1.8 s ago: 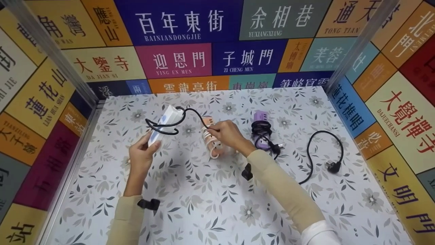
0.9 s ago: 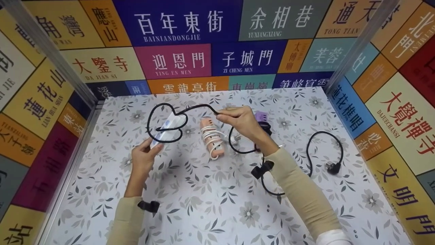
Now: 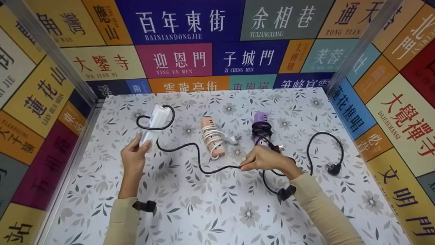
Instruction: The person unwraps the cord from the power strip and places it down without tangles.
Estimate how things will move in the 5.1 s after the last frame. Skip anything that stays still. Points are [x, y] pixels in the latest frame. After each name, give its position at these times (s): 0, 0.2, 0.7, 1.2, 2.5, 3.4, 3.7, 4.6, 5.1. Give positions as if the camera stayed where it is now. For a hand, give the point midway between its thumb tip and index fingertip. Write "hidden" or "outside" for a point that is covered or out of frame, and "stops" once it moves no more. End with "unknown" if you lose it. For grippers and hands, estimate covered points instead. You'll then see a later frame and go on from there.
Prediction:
white power strip with black cord: [156, 125] [156, 125] [162, 125] [165, 126] [174, 130] [187, 145] [176, 138] [149, 138] [130, 143]
left hand: [150, 135] [152, 135] [157, 135] [160, 135] [168, 138] [182, 147] [174, 142] [150, 142] [134, 148]
right hand: [244, 166] [246, 170] [246, 171] [241, 173] [221, 151] [228, 113] [238, 107] [249, 155] [253, 165]

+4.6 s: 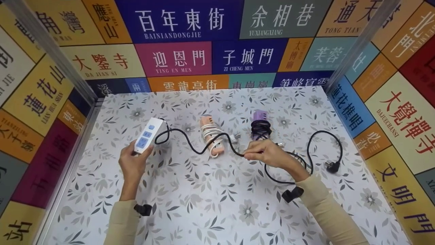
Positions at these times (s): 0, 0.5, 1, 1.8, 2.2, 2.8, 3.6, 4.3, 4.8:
white power strip with black cord: [148, 135] [130, 141] [125, 152] [126, 160] stops
left hand: [149, 141] [134, 147] [129, 157] [128, 167] [128, 166] [143, 156] [172, 147] [197, 138] [216, 138]
right hand: [249, 153] [252, 163] [261, 169] [263, 173] [263, 171] [259, 166] [251, 147] [243, 135] [237, 132]

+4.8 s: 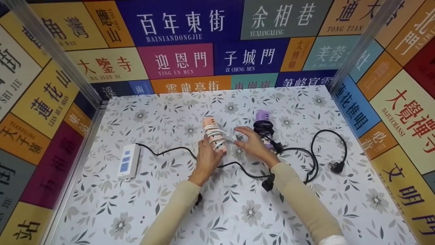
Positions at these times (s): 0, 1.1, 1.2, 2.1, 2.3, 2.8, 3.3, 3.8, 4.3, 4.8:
peach power strip with white cord: [214, 135] [214, 135] [214, 135] [213, 135] [213, 135] [217, 137] [224, 135] [224, 142] [219, 138] [213, 129]
left hand: [218, 139] [221, 137] [220, 137] [217, 136] [216, 137] [217, 142] [221, 142] [217, 148] [213, 145] [208, 137]
right hand: [239, 132] [238, 132] [236, 133] [237, 138] [236, 138] [242, 136] [253, 124] [260, 123] [262, 140] [261, 159]

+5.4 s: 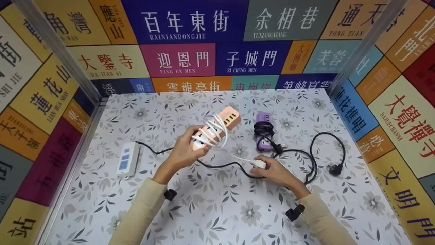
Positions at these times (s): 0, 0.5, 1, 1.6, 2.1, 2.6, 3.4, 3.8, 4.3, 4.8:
peach power strip with white cord: [215, 129] [218, 130] [220, 133] [222, 134] [218, 135] [222, 139] [212, 130] stops
left hand: [212, 135] [214, 135] [217, 138] [217, 139] [215, 139] [217, 143] [208, 135] stops
right hand: [256, 164] [257, 160] [253, 165] [243, 161] [248, 153] [264, 127] [258, 147] [260, 168] [255, 162] [244, 161]

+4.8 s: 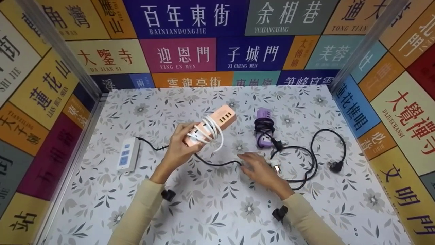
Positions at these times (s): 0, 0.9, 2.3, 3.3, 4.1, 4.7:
peach power strip with white cord: [210, 127] [214, 128] [202, 126] [198, 123] [199, 123] [210, 134]
left hand: [206, 131] [210, 133] [198, 130] [195, 128] [196, 128] [206, 137]
right hand: [244, 157] [258, 140] [263, 153] [244, 155] [241, 157] [262, 130]

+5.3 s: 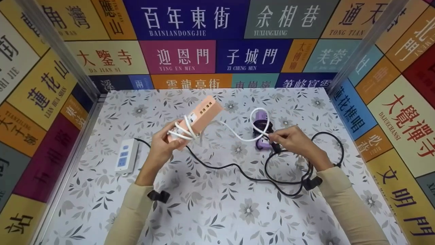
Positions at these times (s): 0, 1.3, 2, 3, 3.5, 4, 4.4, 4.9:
peach power strip with white cord: [194, 121] [192, 128] [192, 129] [199, 130] [200, 130] [202, 131] [205, 133] [211, 140]
left hand: [189, 127] [187, 134] [188, 135] [196, 134] [197, 134] [199, 134] [199, 135] [205, 141]
right hand: [274, 136] [310, 138] [292, 156] [254, 154] [233, 156] [228, 166] [243, 144] [257, 124]

